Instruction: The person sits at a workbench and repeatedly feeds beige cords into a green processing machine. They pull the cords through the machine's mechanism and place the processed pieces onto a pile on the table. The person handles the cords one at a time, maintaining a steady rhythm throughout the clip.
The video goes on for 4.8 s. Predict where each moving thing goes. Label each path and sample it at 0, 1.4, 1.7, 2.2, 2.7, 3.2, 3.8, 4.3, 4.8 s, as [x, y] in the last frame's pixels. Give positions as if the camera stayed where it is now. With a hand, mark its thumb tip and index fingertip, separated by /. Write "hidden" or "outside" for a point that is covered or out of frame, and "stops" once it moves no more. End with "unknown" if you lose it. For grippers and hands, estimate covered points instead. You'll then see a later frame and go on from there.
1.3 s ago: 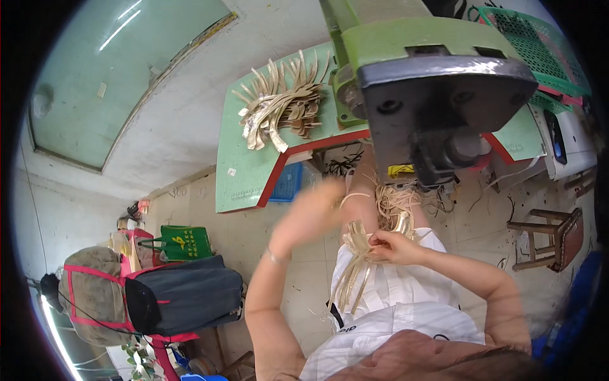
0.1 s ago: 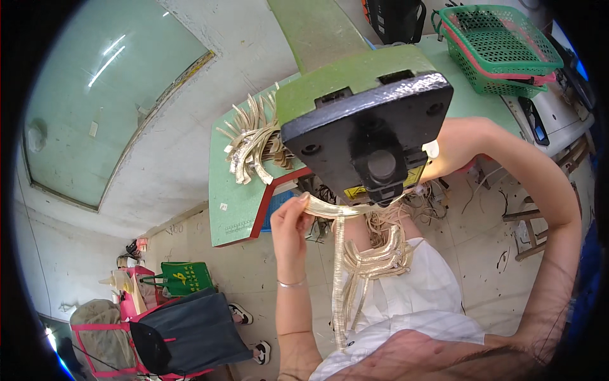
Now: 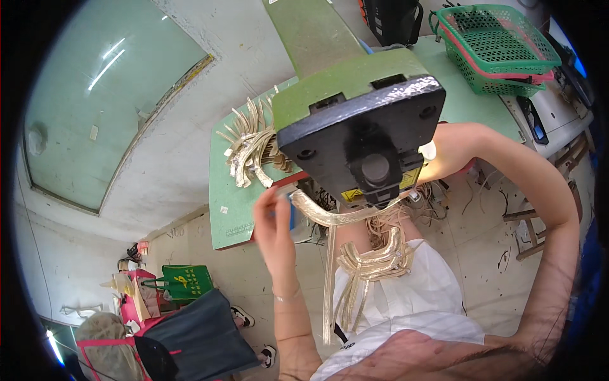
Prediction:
beige-gold strap piece: [338, 218] [397, 222] [406, 202] [377, 215] [381, 207] [404, 196] [364, 218] [373, 215] [370, 226]
left hand: [280, 207]/[286, 203] [384, 233]/[389, 230] [385, 219]/[390, 219] [352, 235]/[359, 234] [368, 220]/[365, 219] [369, 220]/[372, 214] [328, 244]/[335, 243] [364, 219]/[358, 213] [351, 231]/[361, 237]
right hand: [408, 190]/[407, 173] [406, 225]/[418, 241] [427, 188]/[432, 214] [394, 209]/[393, 207] [403, 187]/[399, 162] [437, 165]/[409, 177] [396, 208]/[391, 212] [390, 207]/[400, 207] [395, 209]/[399, 220]

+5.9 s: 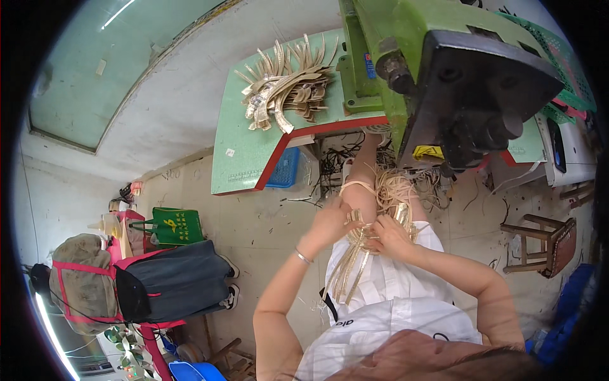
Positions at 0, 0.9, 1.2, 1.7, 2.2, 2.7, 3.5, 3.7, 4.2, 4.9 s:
beige-gold strap piece: [360, 238] [442, 178] [413, 186] [375, 175] [366, 171] [368, 180] [437, 187] [447, 178] [430, 181] [410, 177]
left hand: [354, 216]/[348, 205] [413, 188]/[418, 191] [376, 186]/[382, 191] [319, 150]/[327, 150] [424, 192]/[429, 187] [370, 190]/[380, 197] [416, 193]/[420, 200] [422, 183]/[425, 200] [401, 187]/[410, 200] [404, 186]/[397, 187]
right hand: [371, 241]/[374, 229] [450, 162]/[452, 145] [441, 154]/[432, 136] [453, 170]/[451, 154] [435, 179]/[419, 154] [417, 190]/[435, 189] [461, 172]/[454, 200] [467, 169]/[456, 200] [444, 182]/[441, 190] [429, 178]/[425, 155]

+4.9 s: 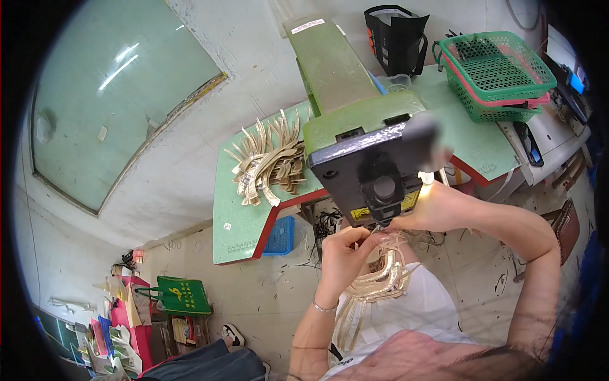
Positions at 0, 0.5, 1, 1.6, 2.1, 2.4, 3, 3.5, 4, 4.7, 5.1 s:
beige-gold strap piece: [379, 229] [379, 230] [376, 231] [410, 218] [405, 213] [378, 232] [376, 231] [372, 241] [268, 142] hidden hidden
beige-gold strap piece: hidden hidden hidden hidden hidden hidden hidden hidden [373, 275] [354, 289] [370, 277]
left hand: [377, 237]/[372, 239] [375, 238]/[373, 234] [372, 237]/[368, 240] [369, 240]/[372, 244] [369, 239]/[377, 242] [347, 253]/[357, 256] [354, 239]/[352, 233] [355, 252]/[360, 254] [258, 152]/[258, 155] [343, 286]/[337, 280] [358, 275]/[357, 283]
right hand: [392, 226]/[387, 207] [393, 229]/[388, 211] [386, 230]/[382, 215] [431, 191]/[422, 219] [428, 208]/[414, 199] [411, 221]/[405, 219] [390, 230]/[391, 224] [393, 232]/[393, 246] [393, 249]/[391, 260] [361, 298]/[361, 288] [388, 286]/[386, 280]

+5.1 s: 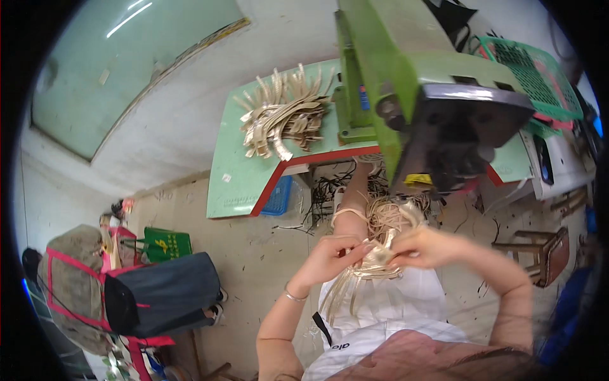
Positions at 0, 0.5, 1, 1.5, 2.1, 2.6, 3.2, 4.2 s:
beige-gold strap piece: [378, 253] [428, 203] [372, 208] [379, 202] [384, 207] [370, 200] [383, 230] [411, 208]
left hand: [366, 250]/[362, 258] [399, 212]/[404, 220] [329, 186]/[331, 204] [399, 249]/[402, 234] [420, 209]/[428, 213] [411, 212]/[416, 214] [374, 244]/[384, 248] [388, 220]/[395, 220]
right hand: [395, 267]/[393, 260] [439, 193]/[447, 182] [420, 196]/[421, 178] [422, 205]/[411, 182] [432, 199]/[433, 187] [418, 203]/[408, 185] [401, 238]/[397, 225] [434, 209]/[428, 216]

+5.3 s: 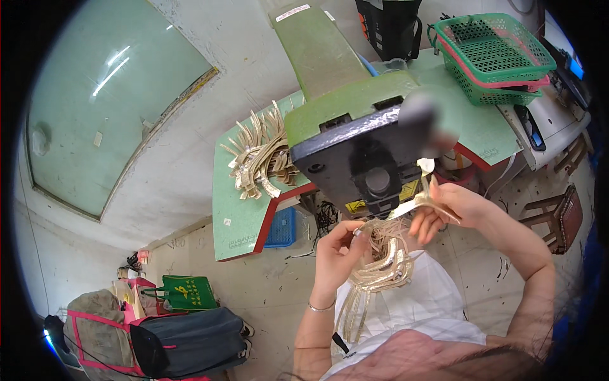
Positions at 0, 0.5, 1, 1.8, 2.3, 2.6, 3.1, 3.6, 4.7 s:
beige-gold strap piece: [404, 208] [400, 207] [370, 228] [375, 232] [251, 140] [267, 150] hidden hidden hidden
beige-gold strap piece: hidden hidden hidden hidden [374, 268] [375, 266] [357, 278] [370, 275] [397, 252]
left hand: [367, 232]/[367, 228] [364, 234]/[367, 235] [337, 254]/[342, 258] [358, 236]/[360, 237] [242, 148]/[248, 152] [273, 149]/[265, 144] outside [310, 294]/[310, 287] [379, 262]/[379, 260]
right hand: [431, 177]/[413, 214] [429, 182]/[408, 193] [403, 216]/[401, 218] [397, 221]/[410, 226] [394, 245]/[391, 250] [394, 261]/[392, 264] [365, 286]/[371, 277] [371, 276]/[369, 276] [408, 257]/[409, 250]

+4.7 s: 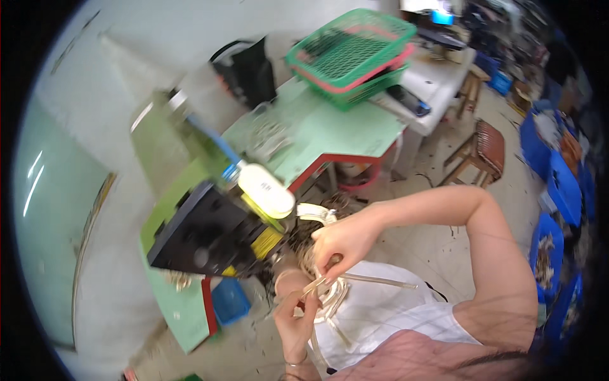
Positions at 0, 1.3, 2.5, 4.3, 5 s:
beige-gold strap piece: [324, 280] [300, 248] [253, 284] [307, 244] [289, 263]
left hand: [314, 296]/[313, 294] [289, 269]/[303, 273] [305, 255]/[312, 245] [292, 265]/[310, 268] [293, 272]/[289, 272]
right hand: [333, 281]/[332, 274] [304, 237]/[290, 226] [296, 260]/[280, 246] [322, 237]/[330, 248] [291, 262]/[284, 245]

